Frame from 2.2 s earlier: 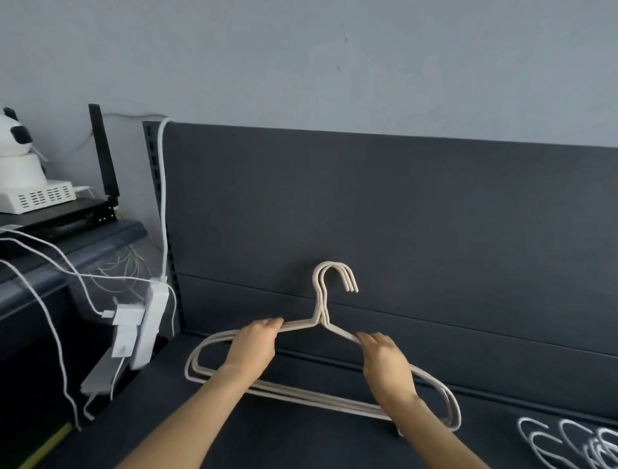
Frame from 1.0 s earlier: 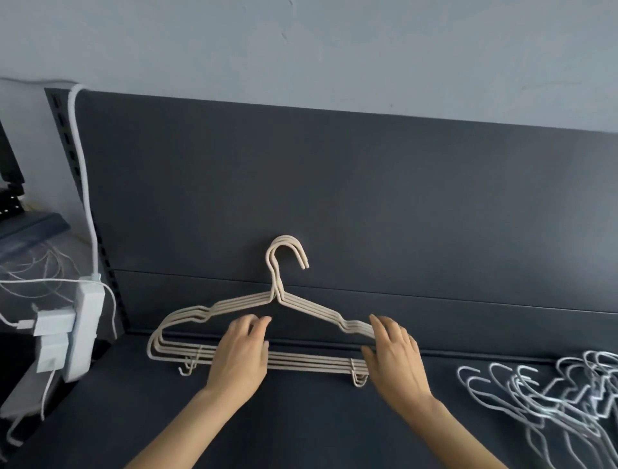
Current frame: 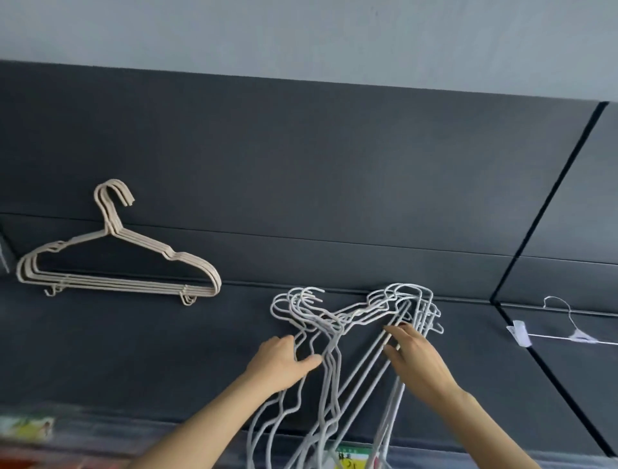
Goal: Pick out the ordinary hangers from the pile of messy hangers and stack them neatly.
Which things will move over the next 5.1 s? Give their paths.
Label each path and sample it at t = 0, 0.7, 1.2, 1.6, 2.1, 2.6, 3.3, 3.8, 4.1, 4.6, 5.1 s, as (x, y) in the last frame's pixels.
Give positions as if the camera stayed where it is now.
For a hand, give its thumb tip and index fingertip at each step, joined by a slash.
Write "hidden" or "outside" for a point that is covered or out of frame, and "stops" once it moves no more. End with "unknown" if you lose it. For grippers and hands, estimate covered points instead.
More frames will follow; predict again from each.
bunch of white hangers: (348, 372) (333, 349) (325, 310) (337, 294) (336, 306) (337, 300) (338, 299) (337, 305) (322, 312) (162, 311) (139, 279)
left hand: (319, 353)/(292, 345) (306, 333)/(296, 328) (305, 288)/(312, 250) (311, 290)/(306, 257) (314, 290)/(302, 254) (319, 286)/(296, 255) (323, 284)/(305, 260) (307, 290)/(304, 268) (291, 300)/(294, 288) (96, 301)/(108, 282) (72, 258)/(83, 239)
right hand: (385, 340)/(383, 319) (380, 332)/(382, 305) (350, 291)/(356, 258) (358, 302)/(357, 282) (358, 286)/(360, 289) (348, 293)/(365, 265) (375, 287)/(362, 266) (360, 294)/(361, 284) (350, 294)/(348, 279) (156, 291)/(165, 277) (120, 253)/(135, 240)

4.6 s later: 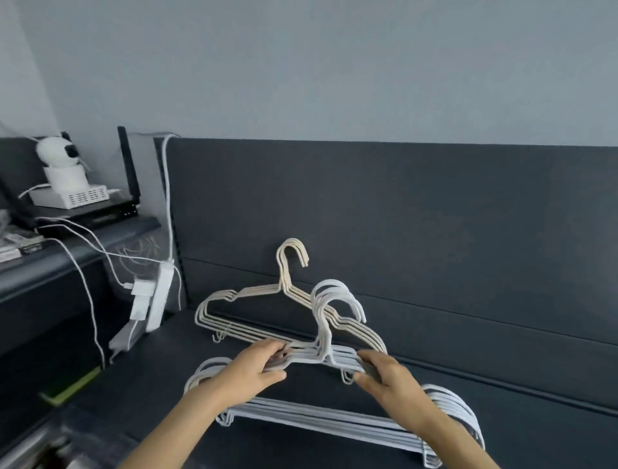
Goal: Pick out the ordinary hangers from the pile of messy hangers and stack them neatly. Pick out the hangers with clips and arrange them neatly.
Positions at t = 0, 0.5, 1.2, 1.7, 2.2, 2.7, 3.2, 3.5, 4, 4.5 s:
bunch of white hangers: (325, 382) (292, 336) (291, 339) stops
left hand: (288, 370)/(296, 349) (249, 311)/(255, 292) (245, 314)/(250, 288) (273, 328)/(278, 306) (475, 462)/(468, 418) outside outside outside outside outside
right hand: (351, 372)/(351, 352) (297, 314)/(305, 299) (294, 322)/(304, 298) (349, 353)/(367, 329) outside outside outside outside outside outside

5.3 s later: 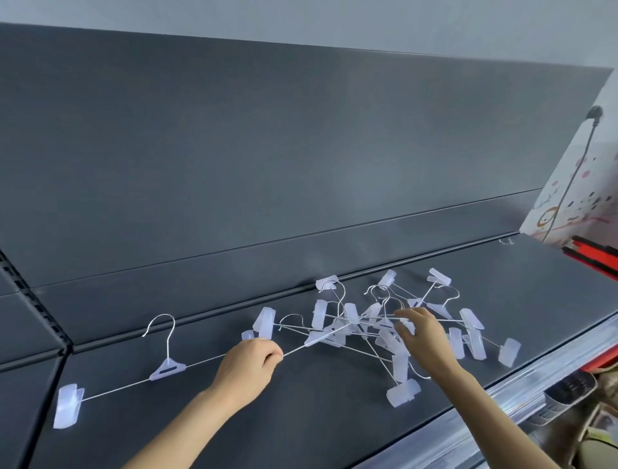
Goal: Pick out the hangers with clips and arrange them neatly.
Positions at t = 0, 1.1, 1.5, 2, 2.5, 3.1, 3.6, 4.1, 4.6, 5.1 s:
wire hanger with white clips: (168, 369) (168, 369) (168, 369) (168, 369) (167, 369) outside outside outside outside hidden
wire hanger with white clips: hidden (379, 326) (382, 320) (358, 315) (275, 349) (11, 437) outside stops
wire hanger with white clips: (319, 337) (333, 363) stops
left hand: (271, 350)/(277, 367) (329, 329)/(320, 299) (316, 317)/(319, 315) (280, 313)/(285, 313) (151, 376)/(157, 369) outside outside outside (21, 448)/(49, 413) (268, 397)/(271, 388)
right hand: (395, 322)/(392, 313) (386, 321)/(385, 313) (387, 314)/(390, 323) (359, 315)/(360, 303) (264, 354)/(264, 345) outside outside outside (170, 433)/(192, 385) (355, 411)/(360, 375)

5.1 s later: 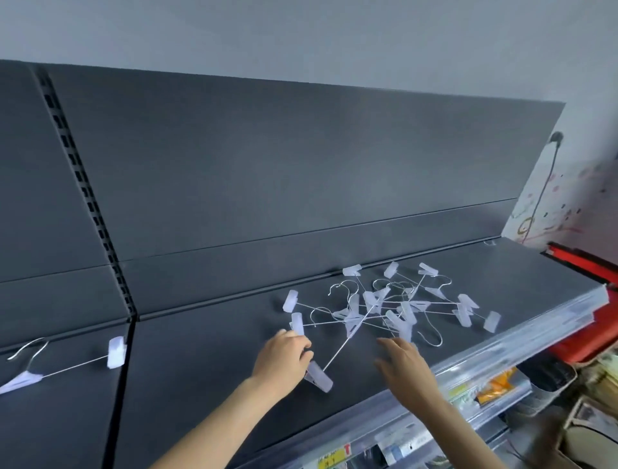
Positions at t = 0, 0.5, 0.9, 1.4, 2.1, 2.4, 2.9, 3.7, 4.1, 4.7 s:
wire hanger with white clips: (351, 329) (354, 320) (343, 308) (352, 310) stops
wire hanger with white clips: hidden (418, 300) (418, 300) (411, 297) (412, 285) (413, 276) (392, 286) (292, 303) (255, 332) (242, 338)
left hand: (308, 342)/(308, 340) (351, 332)/(344, 338) (321, 319)/(321, 325) (317, 316)/(314, 325) (302, 308)/(307, 316) (309, 312)/(309, 305) (348, 286)/(353, 295) (249, 280)/(259, 283) (210, 309)/(219, 310) (271, 304)/(270, 315)
right hand: (375, 354)/(376, 332) (397, 327)/(399, 308) (391, 321)/(388, 310) (407, 298)/(405, 289) (414, 285)/(408, 287) (412, 274)/(408, 278) (398, 290)/(390, 290) (341, 325)/(336, 311) (349, 310)/(353, 309) (347, 311)/(360, 310)

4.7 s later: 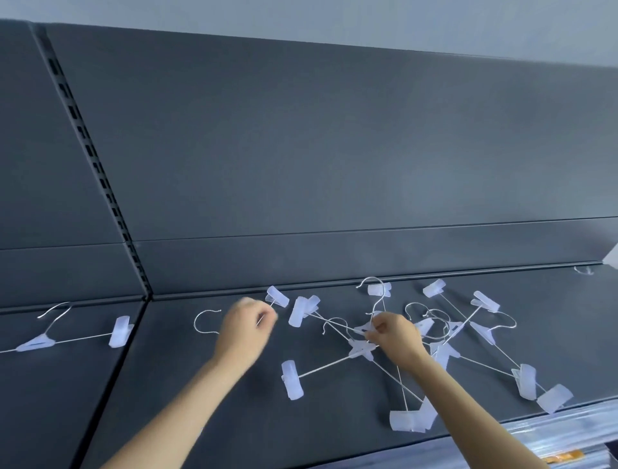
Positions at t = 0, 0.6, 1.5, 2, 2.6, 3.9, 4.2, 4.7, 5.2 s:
wire hanger with white clips: (362, 349) (370, 365) (372, 354) (379, 373) (387, 346) (344, 315) (347, 312) (236, 344) (174, 362)
wire hanger with white clips: (238, 336) (238, 336) (238, 336) (238, 336) (238, 336) (238, 336) (238, 336) (238, 336) (175, 359)
wire hanger with white clips: (374, 328) (398, 282) (430, 255) (410, 286) (435, 328) (396, 295) (382, 298) (350, 315) (298, 332)
left hand: (274, 313)/(272, 325) (350, 380)/(348, 393) (337, 355)/(333, 368) (368, 373)/(365, 366) (370, 347)/(367, 349) (317, 312)/(322, 317) (322, 315)/(330, 322) (220, 350)/(219, 362) (149, 375)/(143, 393)
right hand: (366, 333)/(380, 337) (394, 288)/(400, 287) (425, 261)/(433, 263) (408, 294)/(410, 293) (445, 343)/(447, 345) (396, 308)/(419, 313) (380, 308)/(404, 316) (350, 325)/(375, 330) (298, 337)/(320, 337)

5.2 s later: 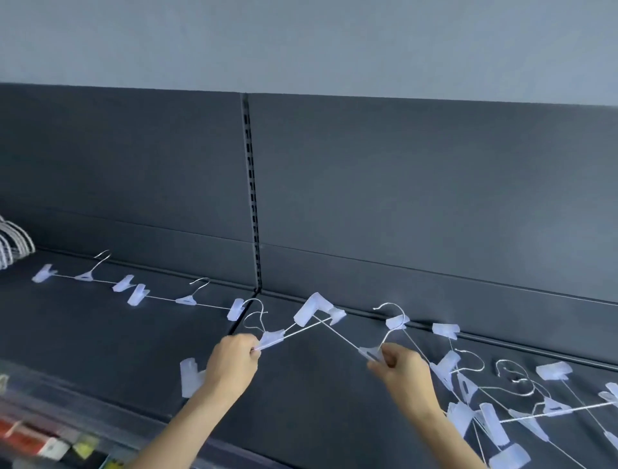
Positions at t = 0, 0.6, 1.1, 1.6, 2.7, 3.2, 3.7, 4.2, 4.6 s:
wire hanger with white clips: (271, 339) (34, 341) outside (35, 282) (42, 294) (83, 276) (92, 277) (103, 287) (147, 323)
wire hanger with white clips: (268, 342) (40, 339) outside (46, 290) (61, 303) (60, 309) (72, 312) (16, 318) (33, 319)
wire hanger with white clips: (374, 355) (180, 327) (129, 316) (172, 309) stops
left hand: (248, 348)/(243, 358) (5, 358)/outside outside (12, 290)/outside (24, 315)/(26, 299) (46, 299)/(40, 299) (56, 285)/(53, 285) (31, 284)/(32, 289) (44, 287)/(41, 293)
right hand: (373, 361)/(395, 367) (189, 333)/(200, 341) (146, 320)/(145, 321) (180, 313)/(183, 306) (57, 296)/(56, 301) (91, 290)/(84, 297) (99, 294)/(88, 298) (111, 301)/(104, 304) (157, 337)/(147, 335)

